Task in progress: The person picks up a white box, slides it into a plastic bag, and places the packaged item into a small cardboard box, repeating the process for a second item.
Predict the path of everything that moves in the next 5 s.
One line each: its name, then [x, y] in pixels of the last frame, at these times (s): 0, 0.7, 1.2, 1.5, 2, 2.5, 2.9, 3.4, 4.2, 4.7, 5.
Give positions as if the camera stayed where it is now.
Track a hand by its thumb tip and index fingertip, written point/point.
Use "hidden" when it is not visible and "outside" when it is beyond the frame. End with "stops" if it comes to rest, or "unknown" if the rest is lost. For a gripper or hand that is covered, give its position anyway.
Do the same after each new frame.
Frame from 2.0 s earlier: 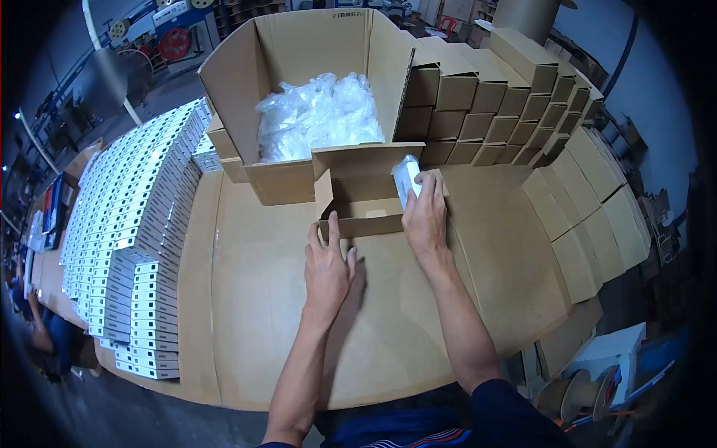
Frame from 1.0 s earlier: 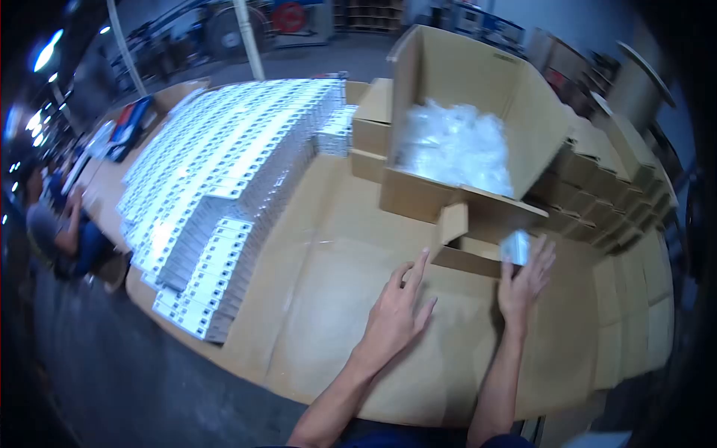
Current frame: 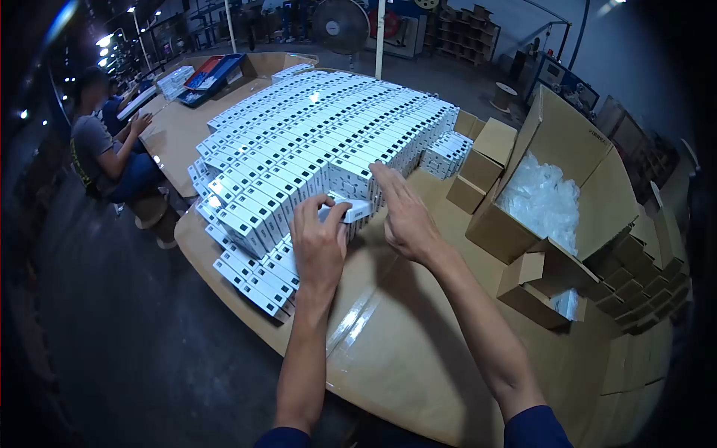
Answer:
white square box with logo: [346, 209] [565, 263] [595, 211] [597, 218] [559, 360] [526, 400] [527, 404] [522, 412] [527, 403] [567, 403] [542, 397]
clear plastic bag: hidden hidden [564, 157] [578, 239] [538, 375] [509, 409] [515, 418] [509, 411] [509, 397] [503, 410] [502, 410]
left hand: [340, 228]/[346, 208] [541, 223]/[548, 214] [562, 160]/[555, 153] [581, 224]/[579, 204] [537, 347]/[532, 356] [517, 388]/[514, 382] [519, 411]/[525, 410] [520, 377]/[514, 365] [511, 410]/[509, 392] [500, 418]/[507, 401] [503, 416]/[509, 393]
right hand: [386, 208]/[377, 165] [566, 274]/[561, 267] [587, 216]/[594, 197] [594, 228]/[588, 228] [556, 374]/[542, 375] [513, 413]/[514, 408] [515, 417]/[516, 412] [512, 424]/[512, 422] [517, 415]/[517, 411] [566, 412]/[576, 407] [549, 407]/[548, 402]

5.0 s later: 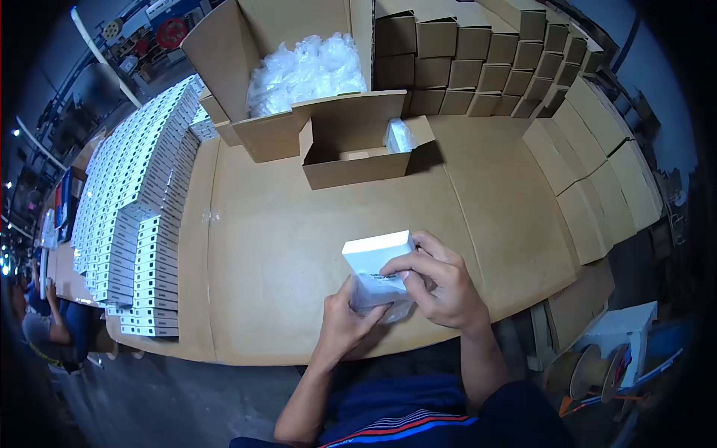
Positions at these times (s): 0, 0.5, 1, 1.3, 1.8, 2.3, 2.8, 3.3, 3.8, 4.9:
white square box with logo: [381, 267] [379, 262] [360, 259] [363, 269] [368, 283] [369, 281] [372, 279] [370, 284] [373, 278] [379, 116]
clear plastic bag: [380, 298] [380, 304] [368, 298] [370, 300] [368, 281] [369, 279] [372, 277] [368, 282] [371, 281] [378, 114]
left hand: [387, 303]/[373, 276] [382, 300]/[373, 273] [339, 277]/[354, 267] [334, 281]/[350, 267] [330, 276]/[340, 248] [329, 275]/[336, 245] [341, 271]/[354, 270] [328, 268]/[337, 282] [363, 289]/[364, 276] [320, 199]/[306, 159]
right hand: [407, 273]/[391, 270] [406, 257]/[385, 253] [397, 276]/[395, 267] [400, 273]/[400, 266] [402, 272]/[415, 253] [379, 290]/[386, 262] [400, 273]/[399, 265] [381, 294]/[383, 275] [386, 285]/[390, 257] [388, 131]/[394, 121]

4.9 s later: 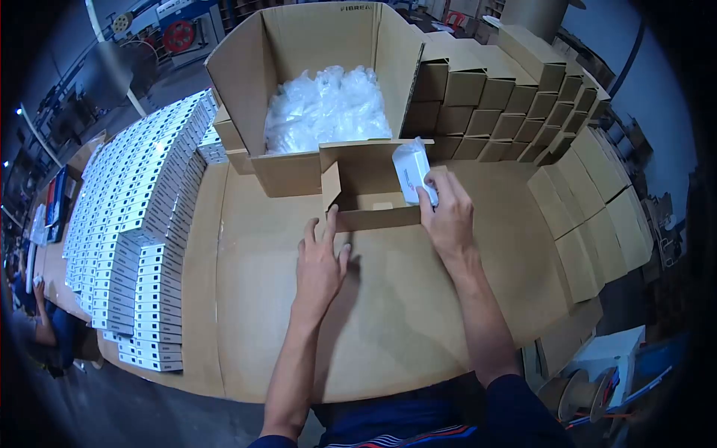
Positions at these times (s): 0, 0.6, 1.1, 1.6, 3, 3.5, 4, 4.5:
white square box with logo: [413, 174] [411, 184] stops
clear plastic bag: [412, 171] [410, 182] stops
white square box with logo: hidden hidden hidden [115, 235] [206, 250] [342, 80] [359, 72] [365, 286]
clear plastic bag: hidden hidden hidden hidden hidden hidden [291, 59] [319, 262]
left hand: [344, 248]/[334, 208] [345, 247]/[330, 207] [348, 249]/[333, 208] [190, 284]/[159, 260] [232, 290]/[218, 276] [304, 91]/[292, 85] [288, 55]/[292, 56] [309, 277]/[278, 248]
right hand: [420, 189]/[428, 181] [411, 187]/[416, 185] [406, 208]/[421, 188] [251, 258]/[230, 227] [230, 254]/[223, 250] [341, 106]/[330, 90] [337, 88]/[343, 78] [352, 286]/[347, 262]

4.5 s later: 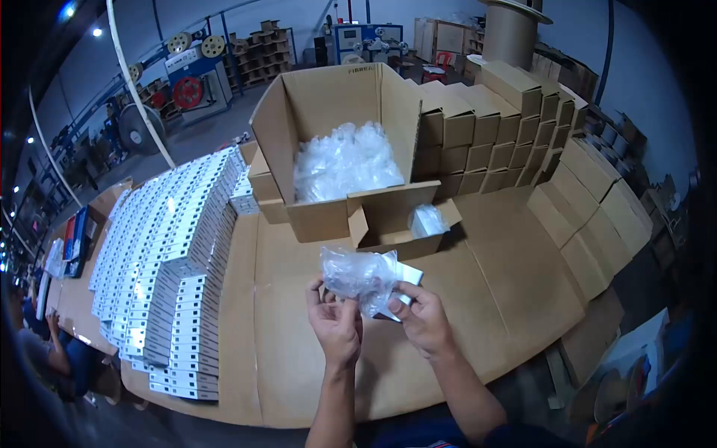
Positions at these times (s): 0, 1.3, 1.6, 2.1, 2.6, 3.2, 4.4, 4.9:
white square box with logo: [400, 289] [431, 334] [441, 334] [461, 315] [471, 319] [493, 308] [473, 313] [443, 320]
clear plastic bag: [360, 280] [403, 354] [419, 357] [428, 340] [430, 321] [419, 348] [420, 354] [425, 359]
left hand: [352, 292]/[324, 272] [383, 358]/[370, 354] [420, 354]/[408, 349] [417, 326]/[411, 330] [429, 346]/[418, 339] [433, 359]/[422, 348] [432, 360]/[417, 347] [435, 363]/[420, 343]
right hand: [389, 295]/[381, 280] [418, 356]/[417, 350] [433, 353]/[429, 351] [444, 342]/[447, 339] [453, 334]/[453, 339] [491, 323]/[496, 305] [480, 326]/[475, 326] [442, 349]/[435, 316]

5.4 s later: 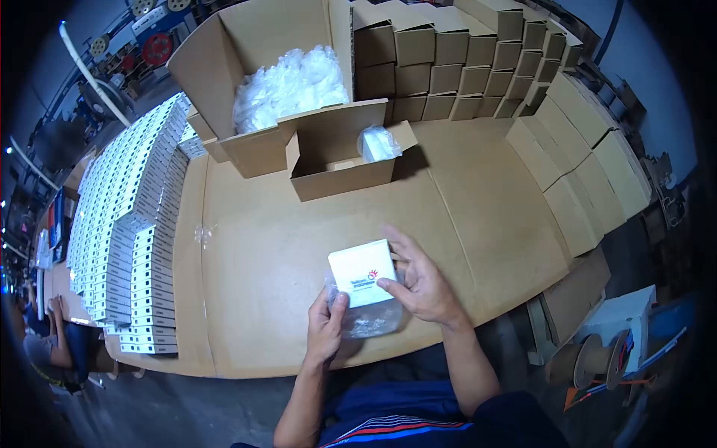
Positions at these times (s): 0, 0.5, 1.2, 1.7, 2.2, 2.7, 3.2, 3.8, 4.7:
white square box with logo: [363, 273] [358, 278] [350, 283] [356, 291] [364, 291] [366, 287] [367, 295] [358, 294] [366, 136]
clear plastic bag: [366, 308] [361, 301] [353, 300] [354, 288] [363, 289] [366, 284] [360, 292] [355, 295] [364, 134]
left hand: [341, 295]/[349, 283] [327, 291]/[343, 280] [318, 293]/[338, 284] [312, 288]/[324, 264] [347, 290]/[352, 280] [331, 277]/[349, 281] [336, 289]/[330, 263] [357, 300]/[355, 284] [314, 216]/[294, 175]
right hand: [378, 280]/[381, 231] [393, 278]/[389, 271] [384, 281]/[381, 277] [388, 278]/[389, 263] [377, 292]/[374, 283] [377, 308]/[372, 291] [372, 305]/[371, 287] [377, 306]/[373, 293] [367, 151]/[369, 136]

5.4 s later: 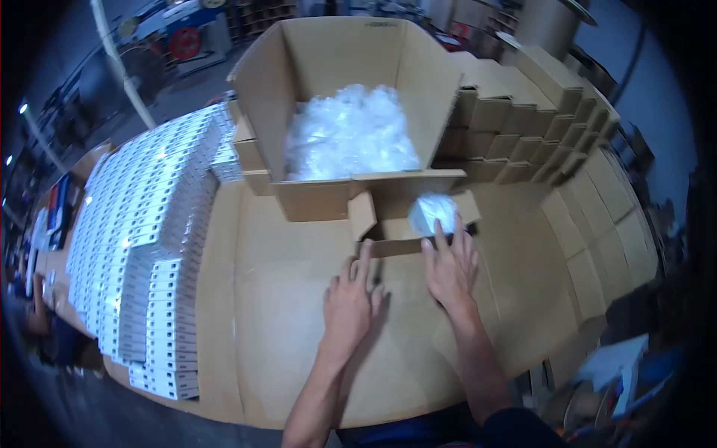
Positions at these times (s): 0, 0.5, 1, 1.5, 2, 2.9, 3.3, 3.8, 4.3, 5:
white square box with logo: hidden [132, 251] [144, 270] [221, 258] [387, 106] [393, 101] [407, 114] [431, 292] [467, 335] [443, 347]
clear plastic bag: hidden hidden hidden hidden hidden [349, 102] [362, 134] [414, 346] [402, 359] [414, 368]
left hand: [380, 290]/[364, 244] [163, 273]/[138, 254] [153, 278]/[146, 259] [238, 292]/[228, 272] [311, 123]/[323, 114] [322, 88]/[310, 83] [357, 115]/[354, 120] [379, 311]/[400, 302] [348, 363]/[366, 345] [379, 379]/[362, 361]
right hand: [427, 245]/[441, 223] [210, 264]/[181, 231] [179, 246]/[149, 220] [235, 262]/[222, 250] [385, 130]/[371, 121] [378, 106]/[382, 113] [386, 140]/[398, 134] [421, 323]/[406, 284] [459, 345]/[444, 334] [433, 369]/[433, 360]

